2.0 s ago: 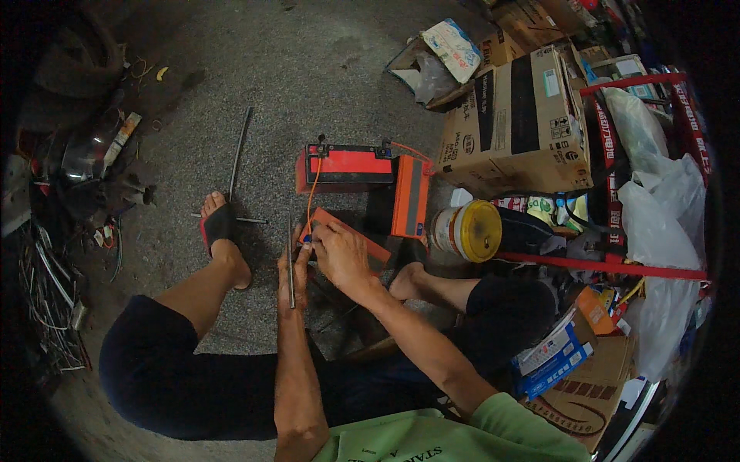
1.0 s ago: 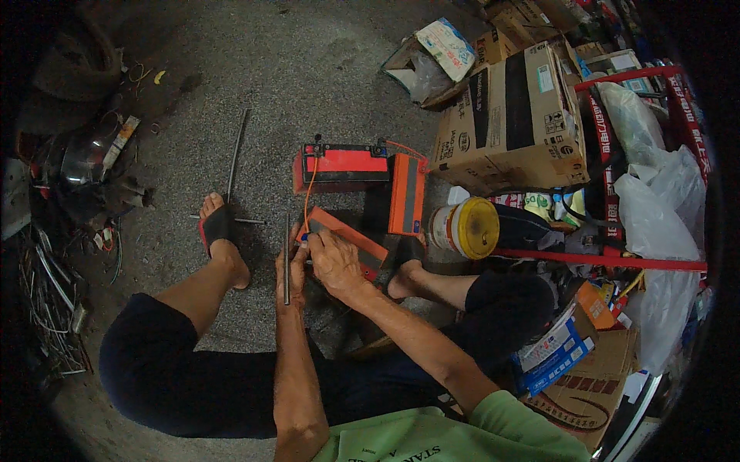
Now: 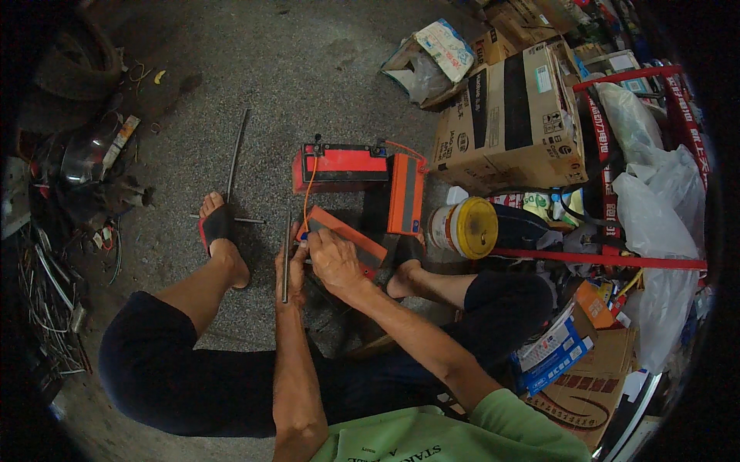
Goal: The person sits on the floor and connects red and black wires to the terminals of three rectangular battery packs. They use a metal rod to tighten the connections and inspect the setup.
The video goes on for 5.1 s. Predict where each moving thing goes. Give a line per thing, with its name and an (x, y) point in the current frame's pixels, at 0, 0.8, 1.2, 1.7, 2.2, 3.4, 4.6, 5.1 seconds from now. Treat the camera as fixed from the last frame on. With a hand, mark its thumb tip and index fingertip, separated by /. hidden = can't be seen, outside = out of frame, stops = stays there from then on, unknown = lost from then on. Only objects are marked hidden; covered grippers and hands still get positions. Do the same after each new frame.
metal T-handle socket wrench: (287, 256) (287, 257) (286, 257) (287, 256) (285, 254) (266, 262) (410, 269) (405, 262)
left hand: (304, 239)/(297, 223) (304, 238)/(296, 223) (302, 240)/(297, 224) (302, 239)/(298, 224) (300, 236)/(297, 225) (280, 236)/(286, 243) (391, 275)/(366, 240) (387, 269)/(357, 234)
right hand: (316, 248)/(315, 241) (316, 248)/(315, 242) (313, 250)/(313, 242) (315, 246)/(315, 240) (316, 247)/(313, 234) (332, 231)/(342, 234) (456, 295)/(454, 267) (436, 289)/(434, 264)

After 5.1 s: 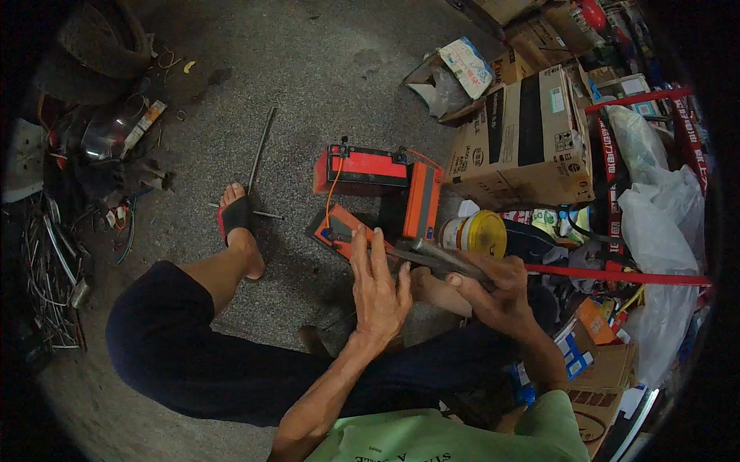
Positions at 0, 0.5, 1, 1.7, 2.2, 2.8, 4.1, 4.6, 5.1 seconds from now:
metal T-handle socket wrench: (422, 259) (422, 256) (417, 250) (415, 252) (422, 250) (417, 248) (419, 246) (418, 244) (413, 237)
left hand: (402, 268)/(377, 231) (400, 266)/(375, 230) (344, 245)/(323, 225) (399, 252)/(400, 235) (397, 250)/(398, 230) (386, 249)/(391, 226) (398, 247)/(399, 233) (396, 247)/(398, 230) (393, 244)/(384, 225)
right hand: (452, 282)/(451, 260) (450, 275)/(446, 252) (434, 266)/(442, 239) (449, 261)/(442, 240) (471, 272)/(453, 233) (445, 270)/(461, 235) (457, 257)/(442, 242) (465, 265)/(449, 247) (449, 261)/(457, 214)

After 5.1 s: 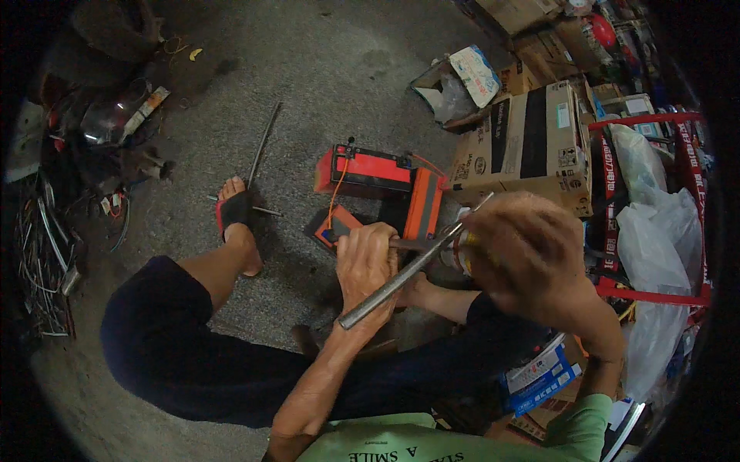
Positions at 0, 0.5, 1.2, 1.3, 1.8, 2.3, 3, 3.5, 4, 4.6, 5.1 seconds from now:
metal T-handle socket wrench: (421, 246) (434, 258) (425, 253) (423, 250) (421, 251) (418, 259) (401, 232) (376, 225) (389, 95) (389, 104) (386, 106)
left hand: (398, 250)/(390, 231) (401, 259)/(405, 241) (396, 254)/(399, 236) (395, 252)/(399, 234) (396, 251)/(396, 236) (397, 254)/(392, 247) (373, 237)/(372, 225) (356, 238)/(354, 226) (359, 149)/(354, 140) (370, 134)/(363, 133) (366, 138)/(355, 139)
right hand: (456, 272)/(469, 227) (464, 296)/(472, 248) (456, 293)/(461, 255) (453, 292)/(461, 250) (453, 297)/(444, 269) (423, 282)/(421, 272) (422, 252)/(421, 241) (408, 228)/(404, 221) (460, 117)/(468, 111) (423, 114)/(425, 94) (420, 115)/(424, 94)

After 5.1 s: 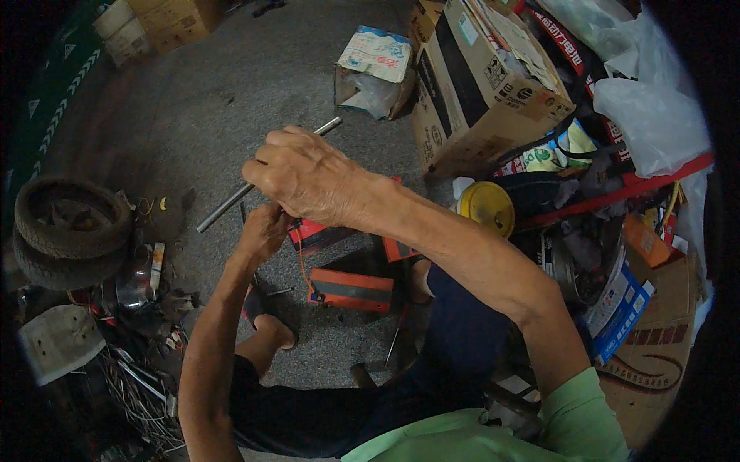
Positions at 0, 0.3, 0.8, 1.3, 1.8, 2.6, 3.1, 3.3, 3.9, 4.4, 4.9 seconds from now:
metal T-handle socket wrench: (268, 191) (267, 191) (262, 185) (249, 196) (244, 192) (260, 174) (256, 167) (254, 163) (253, 164) (258, 177) (267, 191)
left hand: (288, 212)/(285, 215) (289, 213)/(289, 209) (295, 216)/(293, 208) (295, 221)/(288, 201) (286, 201)/(281, 192) (277, 174)/(275, 173) (285, 181)/(281, 166) (271, 174)/(265, 169) (274, 173)/(265, 165) (271, 183)/(270, 179) (281, 201)/(279, 201)
right hand: (273, 197)/(259, 181) (271, 200)/(254, 184) (266, 192)/(255, 180) (243, 211)/(246, 205) (240, 196)/(225, 188) (264, 167)/(253, 160) (261, 183)/(255, 174) (247, 154)/(267, 137) (266, 166)/(255, 161) (259, 177)/(263, 169) (258, 188)/(258, 186)

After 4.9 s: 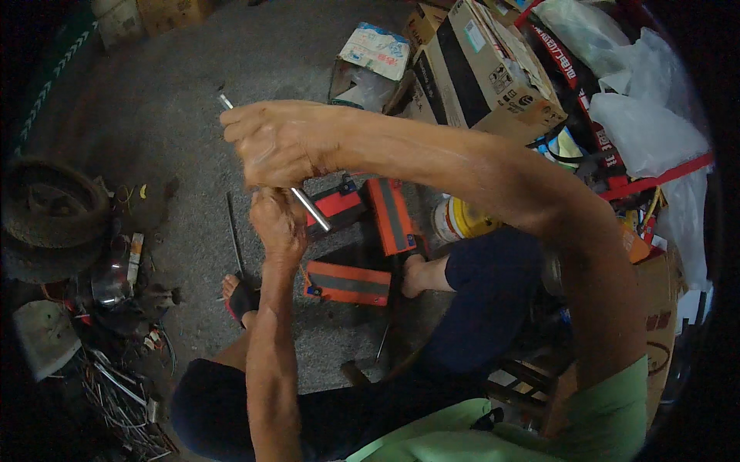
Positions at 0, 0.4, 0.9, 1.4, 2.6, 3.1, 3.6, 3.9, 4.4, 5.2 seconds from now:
metal T-handle socket wrench: (275, 173) (272, 183) (267, 178) (266, 184) (256, 176) (245, 134) (246, 311) (276, 317) (278, 329) (307, 325)
red-handled screwdriver: (387, 326) (387, 326) (387, 326) (387, 326) (387, 326) (387, 326) (387, 326) (392, 322) (383, 328) (420, 171)
left hand: (285, 186)/(284, 185) (286, 189)/(283, 185) (317, 221)/(290, 196) (323, 240)/(292, 203) (318, 235)/(280, 209) (285, 223)/(246, 213) (237, 284)/(251, 284) (273, 303)/(273, 308) (284, 320)/(281, 322) (275, 255)/(272, 252)
right hand: (270, 167)/(270, 165) (264, 176)/(263, 162) (260, 172)/(260, 161) (256, 184)/(257, 175) (244, 165)/(249, 165) (212, 102)/(211, 84) (312, 360)/(314, 350) (388, 321)/(390, 318) (384, 315)/(389, 313) (422, 181)/(428, 173)

